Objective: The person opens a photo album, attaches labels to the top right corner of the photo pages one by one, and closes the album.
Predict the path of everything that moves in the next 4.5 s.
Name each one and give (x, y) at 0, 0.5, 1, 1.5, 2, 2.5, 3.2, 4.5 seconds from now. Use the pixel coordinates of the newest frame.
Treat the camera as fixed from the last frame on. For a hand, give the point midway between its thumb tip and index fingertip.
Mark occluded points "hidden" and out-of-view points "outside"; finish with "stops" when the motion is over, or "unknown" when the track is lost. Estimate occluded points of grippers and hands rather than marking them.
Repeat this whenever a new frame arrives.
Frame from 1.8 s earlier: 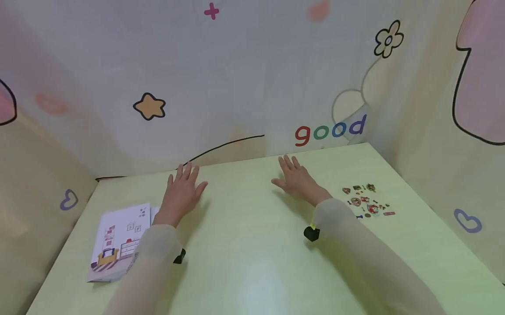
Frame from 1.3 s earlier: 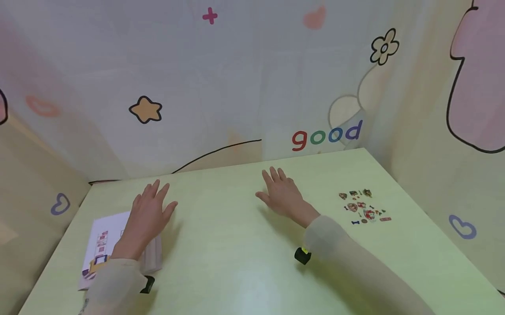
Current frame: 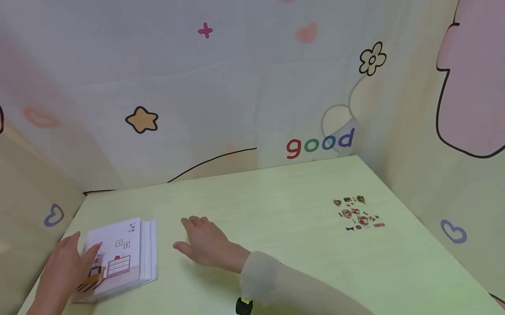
white photo album: (117, 258) (126, 258) (137, 259) (175, 253) (187, 251) (188, 250) (206, 246) (244, 242)
right hand: (187, 227) (173, 245) (178, 241) (200, 244) (210, 241) (211, 239) (225, 238) (258, 231)

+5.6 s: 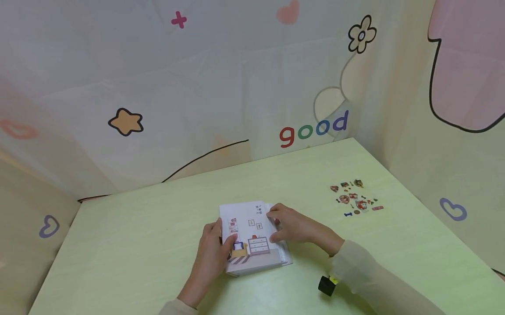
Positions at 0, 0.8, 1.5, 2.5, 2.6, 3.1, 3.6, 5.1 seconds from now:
white photo album: (252, 237) (260, 236) (272, 235) stops
left hand: (232, 222) (239, 221) (251, 222) (282, 243) (283, 243) (282, 243) (282, 243) (276, 225)
right hand: (270, 223) (276, 223) (286, 221) (281, 203) (281, 203) (280, 205) (280, 202) (275, 202)

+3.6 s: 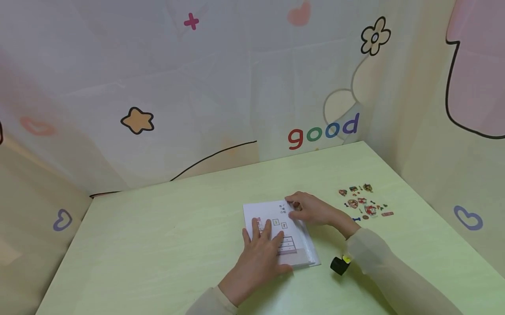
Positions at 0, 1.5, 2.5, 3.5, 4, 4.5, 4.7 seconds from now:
white photo album: (279, 234) (279, 235) (274, 238) (262, 238) (256, 240) stops
left hand: (288, 245) (283, 228) (246, 224) (216, 234) (207, 246) (212, 255) (214, 256)

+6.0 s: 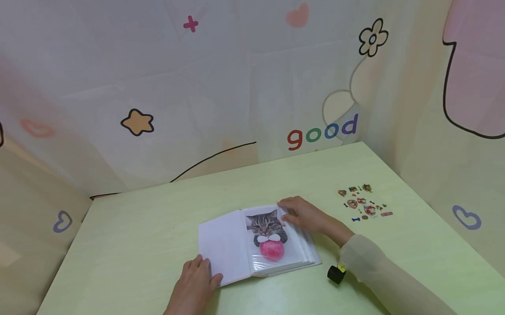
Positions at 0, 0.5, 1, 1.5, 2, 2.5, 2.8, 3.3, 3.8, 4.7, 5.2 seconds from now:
clear sticker sheet: (363, 202) (363, 202) (363, 202) (363, 202) (363, 202) (363, 202) (363, 202) (361, 203) (353, 210) (340, 219) (338, 223)
small heart sticker: (342, 192) (342, 192) (342, 192) (342, 192) (342, 192) (342, 192) (342, 192) (342, 192) (333, 199) (319, 208) (318, 211)
left hand: (220, 264) (221, 264) (225, 246) (239, 228) (259, 221) (277, 218) (287, 217) (297, 221) (303, 223) (316, 227) (317, 227)
right hand: (281, 207) (282, 207) (286, 203) (308, 192) (333, 194) (352, 194) (356, 194) (354, 202) (346, 209) (333, 218) (329, 215)

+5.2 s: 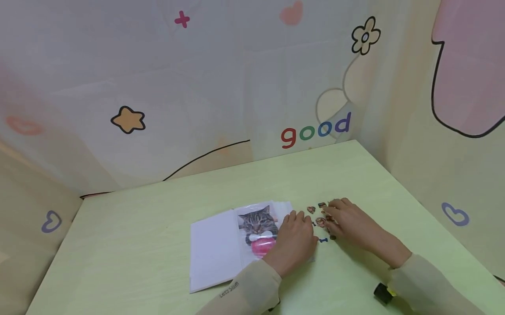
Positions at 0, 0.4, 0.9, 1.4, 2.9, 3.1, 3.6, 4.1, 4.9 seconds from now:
clear sticker sheet: (331, 220) (331, 224) (331, 224) (331, 224) (332, 222) (332, 222) (333, 221) (332, 221) (310, 215)
left hand: (310, 225) (311, 225) (313, 225) (313, 225) (313, 223) (313, 223) (313, 224) (313, 224) (292, 217)
right hand: (321, 213) (312, 206) (308, 207) (309, 208) (311, 205) (312, 205) (318, 205) (318, 206) (312, 201)

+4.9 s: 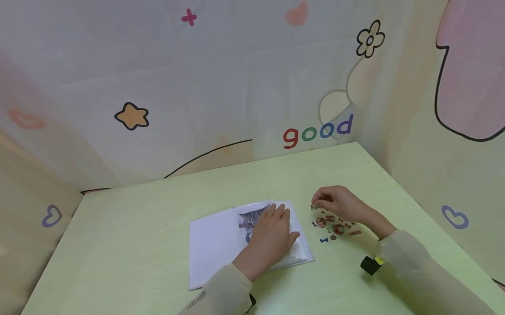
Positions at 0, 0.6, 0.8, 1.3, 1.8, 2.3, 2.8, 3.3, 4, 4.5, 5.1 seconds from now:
small heart sticker: (312, 207) (298, 203) (293, 203) (282, 204) (274, 204) (269, 204) stops
left hand: (293, 217) (271, 220) (268, 221) (266, 227) unknown
right hand: (313, 202) (299, 199) (293, 198) (282, 198) (272, 199) (268, 200) (267, 201) (266, 202) (266, 203) (269, 201) (271, 201)

